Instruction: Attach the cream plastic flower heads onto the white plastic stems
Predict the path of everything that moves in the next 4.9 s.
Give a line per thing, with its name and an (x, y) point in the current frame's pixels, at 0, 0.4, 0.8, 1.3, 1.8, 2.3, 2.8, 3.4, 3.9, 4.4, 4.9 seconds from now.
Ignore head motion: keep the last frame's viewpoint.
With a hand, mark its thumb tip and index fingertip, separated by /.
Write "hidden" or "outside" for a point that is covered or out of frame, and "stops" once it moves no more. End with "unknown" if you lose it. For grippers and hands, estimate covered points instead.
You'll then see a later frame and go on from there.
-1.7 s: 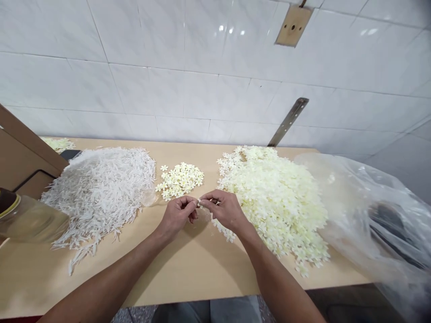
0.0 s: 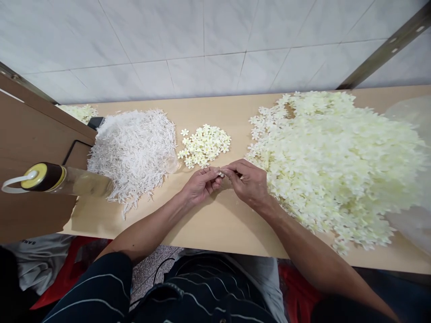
right hand: (225, 169)/(222, 171) (224, 170)/(220, 170) (225, 172)/(223, 172) (229, 165)/(229, 172) (231, 166)/(232, 171) (228, 167)/(228, 172) (227, 167)/(227, 172) (237, 160)/(237, 169) (252, 171)/(252, 168) (228, 173)/(227, 172) (228, 174)/(227, 169)

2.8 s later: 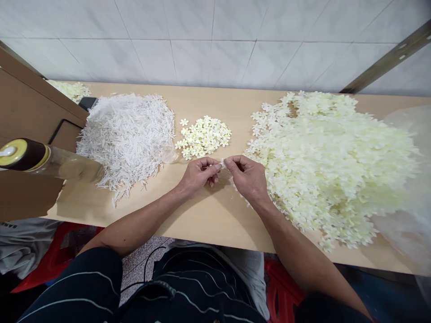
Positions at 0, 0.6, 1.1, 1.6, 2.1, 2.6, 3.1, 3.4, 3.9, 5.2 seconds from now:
right hand: (227, 160)/(226, 165) (239, 153)/(237, 163) (252, 166)/(252, 163) (228, 166)/(226, 165) (227, 167)/(226, 162) (224, 168)/(225, 172) (229, 168)/(230, 172) (232, 165)/(236, 174) (230, 162)/(236, 178) (240, 162)/(249, 178)

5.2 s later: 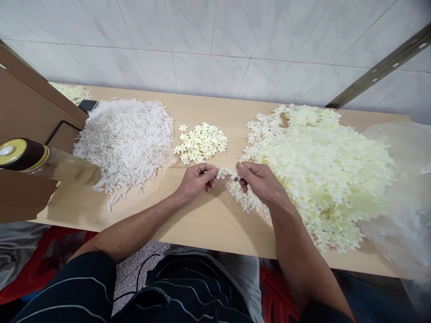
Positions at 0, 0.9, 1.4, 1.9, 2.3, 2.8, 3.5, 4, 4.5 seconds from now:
left hand: (219, 169)/(217, 175) (225, 177)/(222, 179) (223, 175)/(221, 179) (215, 166)/(214, 164) (217, 166)/(212, 162) (216, 167)/(214, 164) (224, 179)/(221, 168) (224, 176)/(220, 169) (222, 172)/(218, 173)
right hand: (237, 167)/(244, 183) (229, 180)/(228, 185) (228, 178)/(231, 182) (253, 168)/(253, 178) (235, 169)/(233, 167) (236, 173)/(234, 176) (223, 172)/(222, 181) (227, 172)/(227, 179) (225, 171)/(224, 177)

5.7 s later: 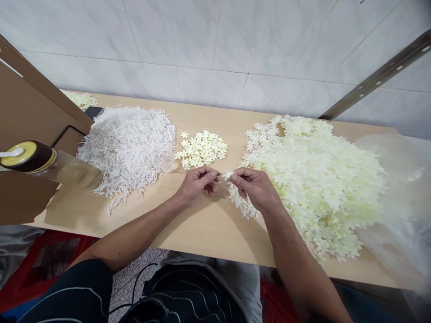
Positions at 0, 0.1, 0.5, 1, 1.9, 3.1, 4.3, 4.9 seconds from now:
right hand: (231, 177)/(232, 180) (229, 179)/(230, 182) (226, 178)/(227, 181) (225, 178)/(226, 185) (226, 179)/(230, 190) (224, 179)/(225, 174) (224, 182)/(223, 177) (224, 179)/(221, 177)

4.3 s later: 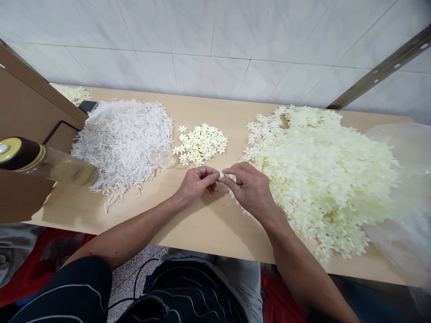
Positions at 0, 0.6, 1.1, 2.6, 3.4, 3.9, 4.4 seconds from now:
right hand: (223, 178)/(222, 172) (224, 175)/(220, 173) (222, 174)/(222, 177) (229, 169)/(225, 166) (222, 174)/(227, 185) (225, 168)/(224, 180) (235, 166)/(234, 172)

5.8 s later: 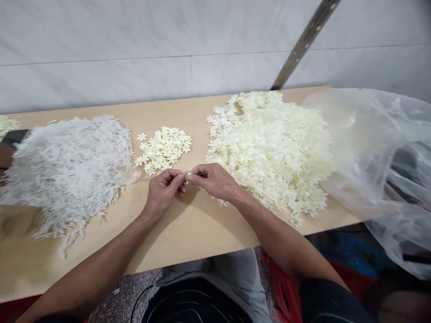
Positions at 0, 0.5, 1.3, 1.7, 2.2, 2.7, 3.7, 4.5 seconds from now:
cream plastic flower head: (187, 178) (184, 178) (183, 169) (181, 170) (182, 171) (181, 169) (186, 174) (187, 174)
right hand: (187, 176)/(191, 183) (186, 170)/(193, 182) (187, 165)/(192, 178) (193, 158)/(195, 165) (195, 156)/(204, 168) (207, 176)/(220, 182) (187, 172)/(192, 179) (187, 166)/(198, 181)

